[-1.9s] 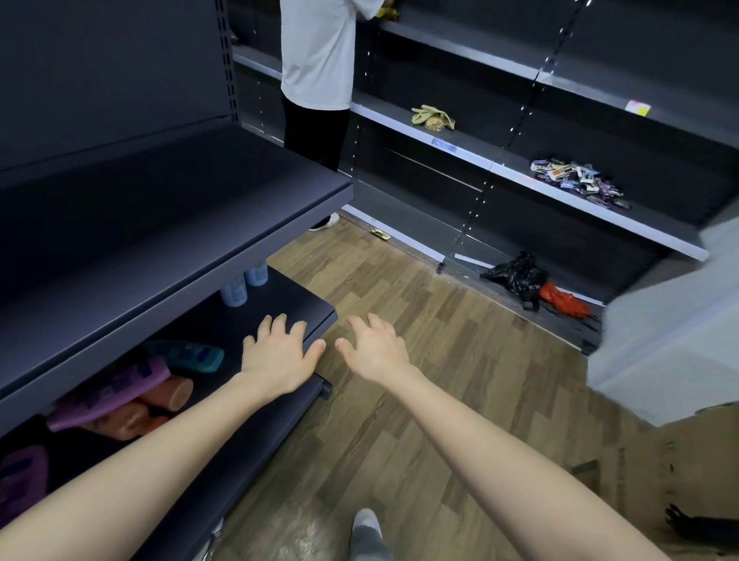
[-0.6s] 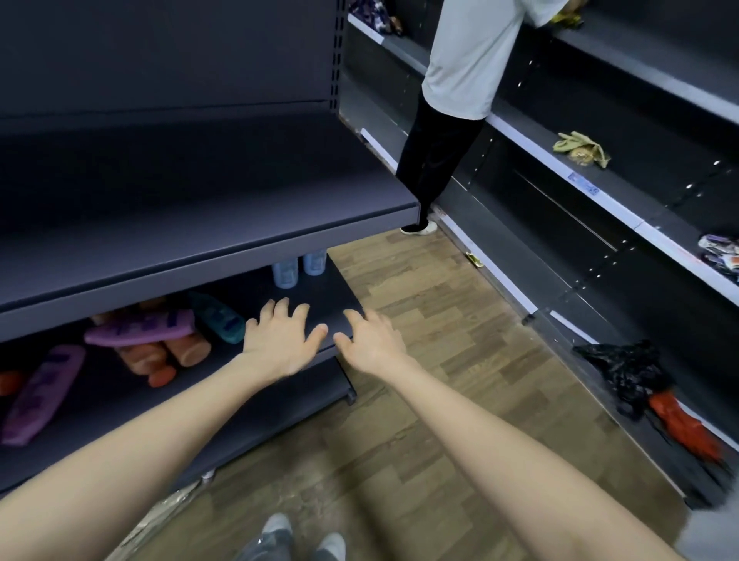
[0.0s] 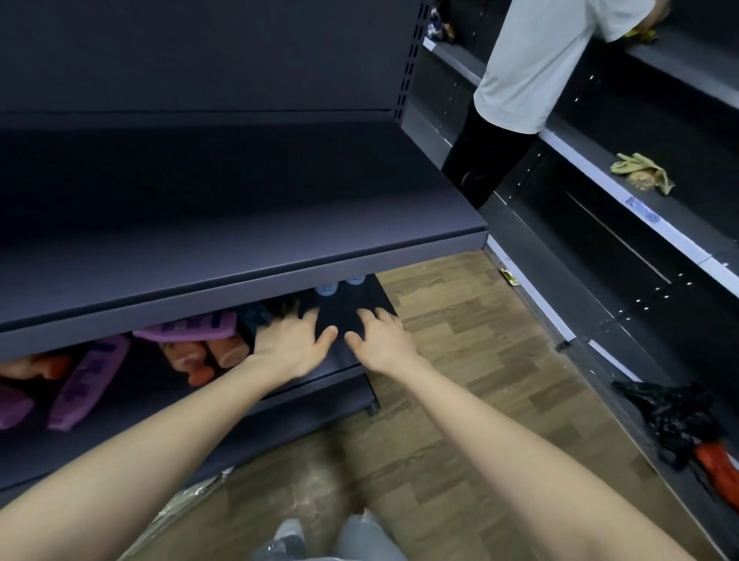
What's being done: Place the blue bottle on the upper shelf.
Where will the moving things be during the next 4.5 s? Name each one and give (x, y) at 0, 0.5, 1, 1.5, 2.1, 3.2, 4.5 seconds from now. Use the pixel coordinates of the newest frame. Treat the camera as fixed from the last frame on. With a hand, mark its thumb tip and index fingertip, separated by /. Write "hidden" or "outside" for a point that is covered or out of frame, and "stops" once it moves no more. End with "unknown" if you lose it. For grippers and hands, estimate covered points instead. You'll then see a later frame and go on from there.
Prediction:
light blue shampoo bottle: (327, 288) (327, 288) (327, 288) (327, 288) (327, 288) (342, 264) (350, 268)
left hand: (335, 324)/(316, 301) (351, 333)/(327, 314) (345, 357)/(319, 342) (334, 355)/(314, 338) (337, 339)/(318, 322) (342, 282)/(326, 260) (332, 291)/(332, 274)
right hand: (347, 330)/(360, 306) (358, 334)/(362, 311) (362, 347)/(362, 325) (347, 346)/(349, 324) (345, 340)/(346, 320) (334, 274)/(336, 255) (323, 267)/(347, 254)

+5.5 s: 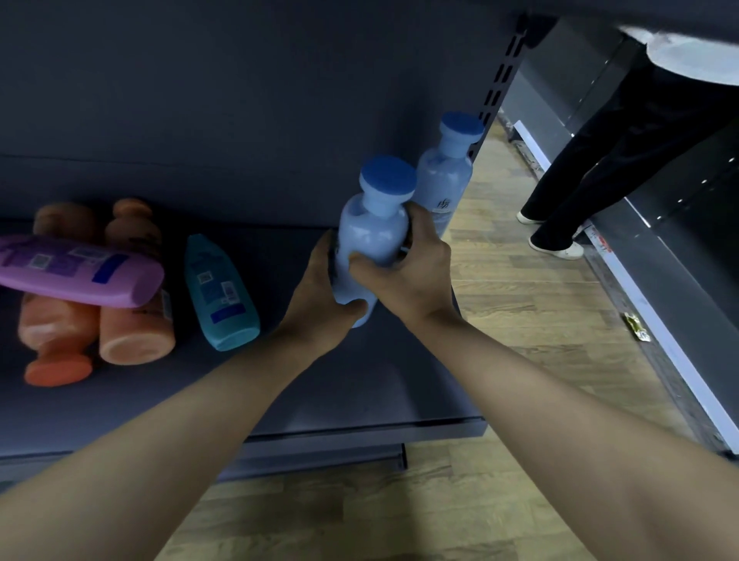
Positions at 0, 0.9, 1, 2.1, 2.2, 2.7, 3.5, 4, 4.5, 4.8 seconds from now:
light blue shampoo bottle: (369, 245) (357, 248) (359, 255) (355, 348) (348, 363) (285, 468) hidden hidden hidden hidden
left hand: (366, 299)/(343, 230) (357, 296)/(339, 259) (358, 302)/(341, 264) (374, 374)/(346, 295) (364, 386)/(338, 311) (337, 464)/(308, 372) outside/(162, 485) unknown
right hand: (352, 254)/(385, 202) (328, 259)/(367, 234) (337, 267)/(367, 242) (322, 337)/(349, 275) (310, 354)/(349, 286) (276, 424)/(318, 355) outside/(159, 492) unknown

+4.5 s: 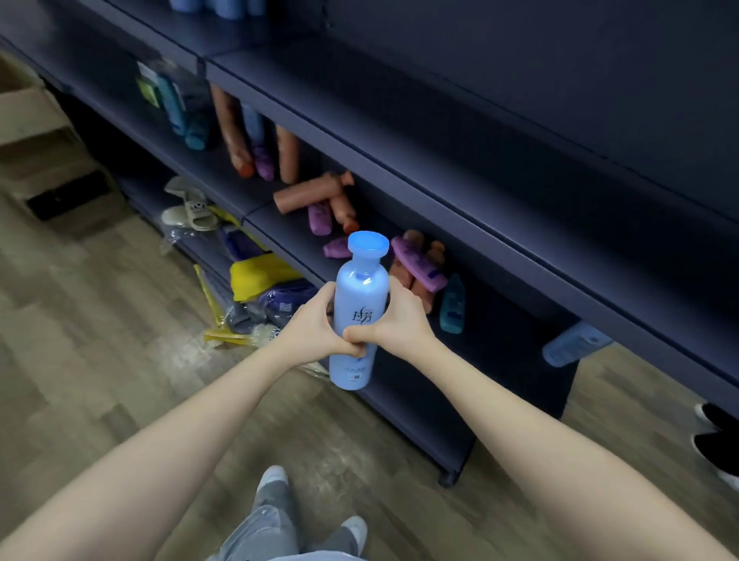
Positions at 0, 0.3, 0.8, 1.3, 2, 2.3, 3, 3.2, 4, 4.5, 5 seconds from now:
light blue shampoo bottle: (359, 315) (274, 281) (91, 229) outside outside outside outside outside outside outside outside
left hand: (363, 353)/(357, 296) (281, 316)/(273, 268) (107, 259)/(97, 218) outside outside outside outside outside outside outside outside
right hand: (348, 335)/(361, 296) (261, 301)/(274, 259) (85, 241)/(80, 202) outside outside outside outside outside outside outside outside

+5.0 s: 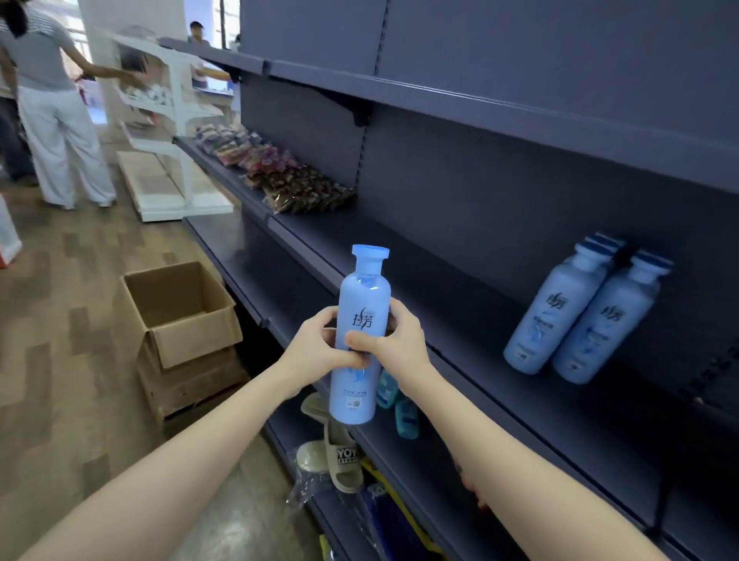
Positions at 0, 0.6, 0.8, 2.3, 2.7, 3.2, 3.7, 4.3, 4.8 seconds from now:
light blue shampoo bottle: (359, 338) (463, 316) (484, 315) (500, 325) (537, 343) (594, 349) (605, 338) (604, 329) (598, 332)
left hand: (366, 367)/(361, 324) (461, 337)/(466, 304) (482, 338)/(488, 307) (500, 356)/(518, 319) (534, 372)/(557, 339) (596, 382)/(610, 342) (596, 370)/(606, 331) (550, 342)/(542, 336) (530, 343)/(517, 314)
right hand: (347, 341)/(361, 309) (446, 314)/(460, 288) (466, 313)/(481, 288) (490, 329)/(521, 305) (521, 346)/(565, 326) (576, 353)/(615, 341) (586, 344)/(620, 330) (583, 337)/(615, 324) (575, 340)/(609, 327)

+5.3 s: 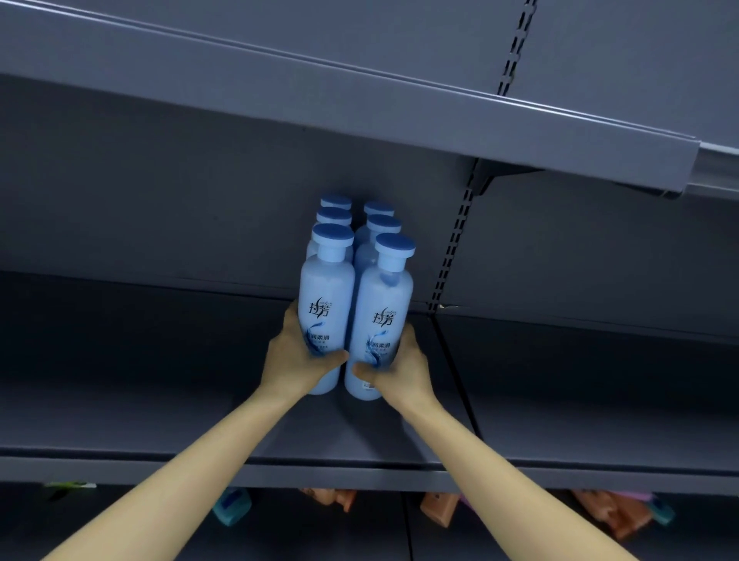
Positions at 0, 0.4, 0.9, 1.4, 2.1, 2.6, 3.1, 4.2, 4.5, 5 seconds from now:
left hand: (347, 354)/(314, 303) (340, 354)/(315, 298) (338, 354)/(314, 297) (340, 355)/(313, 297) (314, 399)/(302, 348) (350, 467)/(341, 410) (441, 539)/(424, 469) outside outside outside
right hand: (351, 365)/(380, 324) (346, 360)/(373, 321) (343, 360)/(373, 321) (342, 364)/(372, 322) (361, 385)/(386, 345) (372, 462)/(393, 413) (468, 536)/(484, 479) outside outside outside

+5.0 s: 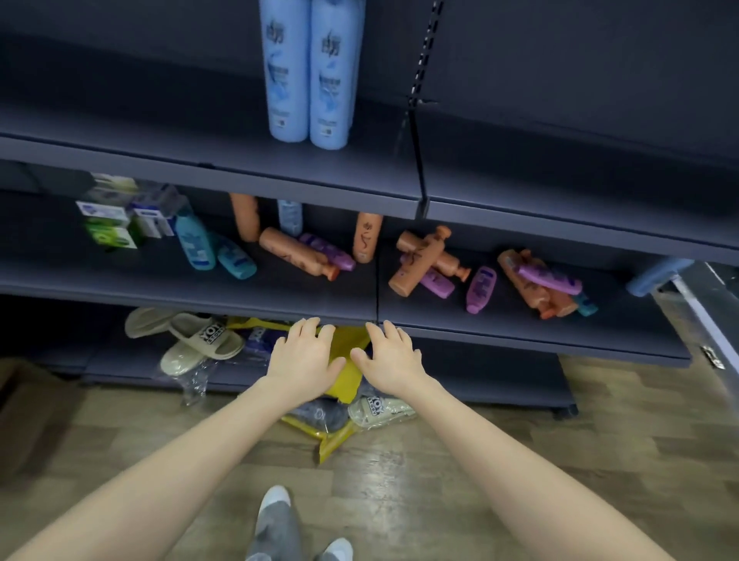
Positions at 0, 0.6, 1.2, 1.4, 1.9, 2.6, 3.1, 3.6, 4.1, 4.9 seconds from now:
orange shampoo bottle: (297, 253) (297, 253) (297, 253) (297, 253) (297, 253) (293, 252) (295, 261) (275, 262) (193, 275) (170, 256)
left hand: (344, 353)/(330, 319) (285, 316)/(273, 289) (292, 304)/(280, 280) (298, 302)/(284, 278) (305, 293)/(294, 271) (314, 281)/(301, 254) (304, 277)/(288, 256) (299, 283)/(256, 254) (224, 286)/(174, 270) (203, 271)/(162, 257)
right hand: (354, 346)/(368, 321) (298, 308)/(316, 289) (307, 296)/(320, 278) (308, 297)/(321, 280) (308, 287)/(318, 269) (321, 277)/(325, 259) (313, 287)/(314, 291) (304, 310)/(297, 293) (238, 308)/(226, 295) (200, 283)/(199, 285)

